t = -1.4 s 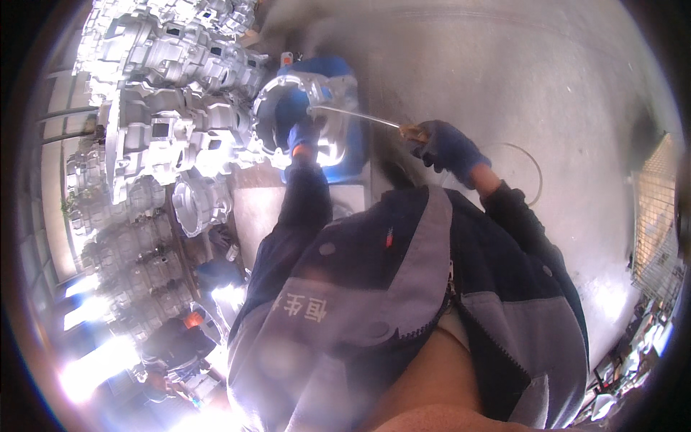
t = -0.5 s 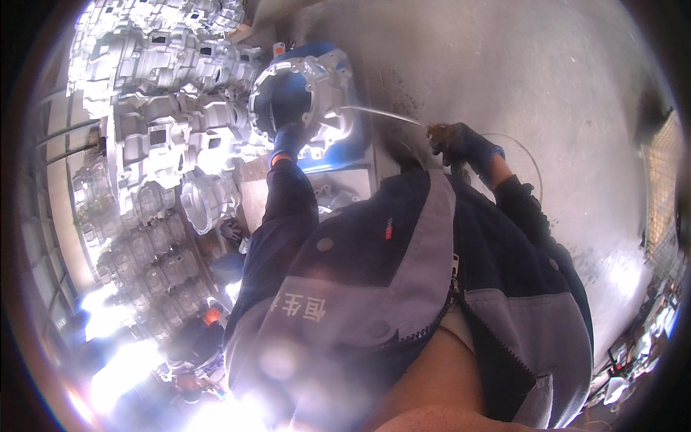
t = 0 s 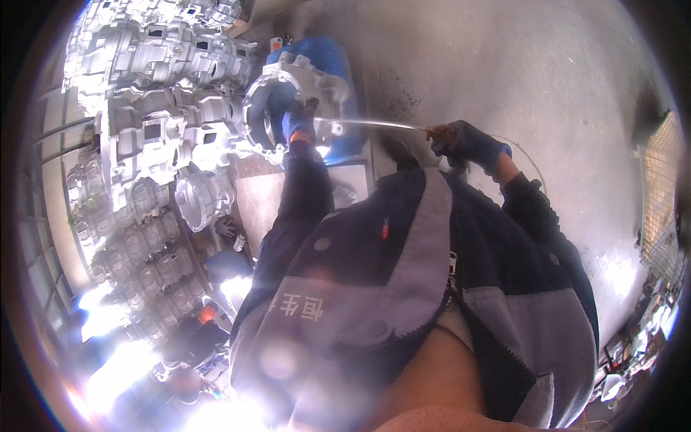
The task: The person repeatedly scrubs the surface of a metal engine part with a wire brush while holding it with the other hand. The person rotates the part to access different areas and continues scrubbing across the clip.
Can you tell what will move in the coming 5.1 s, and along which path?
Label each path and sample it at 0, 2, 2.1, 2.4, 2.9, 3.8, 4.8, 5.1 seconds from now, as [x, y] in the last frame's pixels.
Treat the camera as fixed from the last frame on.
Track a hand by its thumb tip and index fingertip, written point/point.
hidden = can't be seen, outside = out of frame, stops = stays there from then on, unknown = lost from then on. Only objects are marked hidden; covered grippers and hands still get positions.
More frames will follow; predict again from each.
round silver metal engine housing: [294, 109] [285, 124] [285, 124] [290, 119] [308, 104] [284, 96] [265, 104] [272, 112]
orange-handled tool with long thin metal shaft: [429, 131] [312, 117] [308, 108] [364, 59] [471, 77] [329, 72] [340, 89] [358, 90]
left hand: [316, 103]/[304, 105] [304, 195]/[305, 188] [303, 193]/[304, 186] [279, 128]/[276, 116] [275, 67]/[285, 61] [359, 48]/[364, 49] [240, 77]/[226, 72] [243, 85]/[229, 81]
right hand: [443, 140]/[434, 131] [328, 126]/[333, 109] [317, 117]/[328, 99] [371, 72]/[384, 68] [457, 89]/[465, 70] [382, 80]/[375, 74] [337, 91]/[339, 89] [353, 98]/[362, 97]

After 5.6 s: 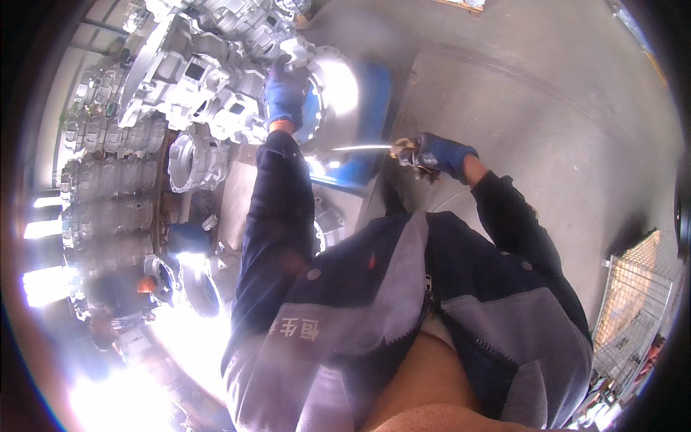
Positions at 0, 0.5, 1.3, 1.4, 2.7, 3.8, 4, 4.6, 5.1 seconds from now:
orange-handled tool with long thin metal shaft: [398, 148] [417, 161] [423, 143] [417, 150] [398, 115] [407, 94] [403, 95] [394, 78] [404, 74]
left hand: [304, 70]/[290, 59] [293, 69]/[286, 64] [289, 60]/[287, 59] [289, 60]/[286, 61] [283, 64]/[284, 60] [284, 63]/[278, 57] [282, 63]/[277, 57] [299, 68]/[286, 63] [300, 67]/[289, 61]
right hand: [399, 148]/[397, 151] [418, 167]/[417, 168] [430, 174]/[419, 155] [429, 172]/[419, 154] [411, 139]/[399, 122] [411, 109]/[402, 98] [408, 110]/[400, 100] [397, 91]/[388, 83] [402, 79]/[401, 79]

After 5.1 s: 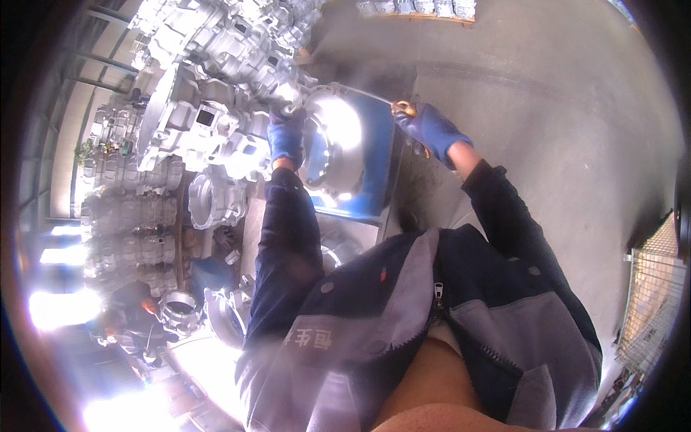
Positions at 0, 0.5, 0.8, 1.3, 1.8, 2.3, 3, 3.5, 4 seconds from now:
orange-handled tool with long thin metal shaft: [398, 107] [396, 111] [393, 111] [392, 111] [394, 112] [402, 124] [405, 130] [404, 131] [417, 166]
right hand: [396, 112]/[397, 111] [397, 116]/[397, 117] [394, 114]/[393, 117] [389, 120]/[389, 123] [391, 117]/[390, 119] [402, 133]/[400, 132] [403, 133]/[401, 143] [399, 136]/[397, 141] [417, 174]/[416, 172]

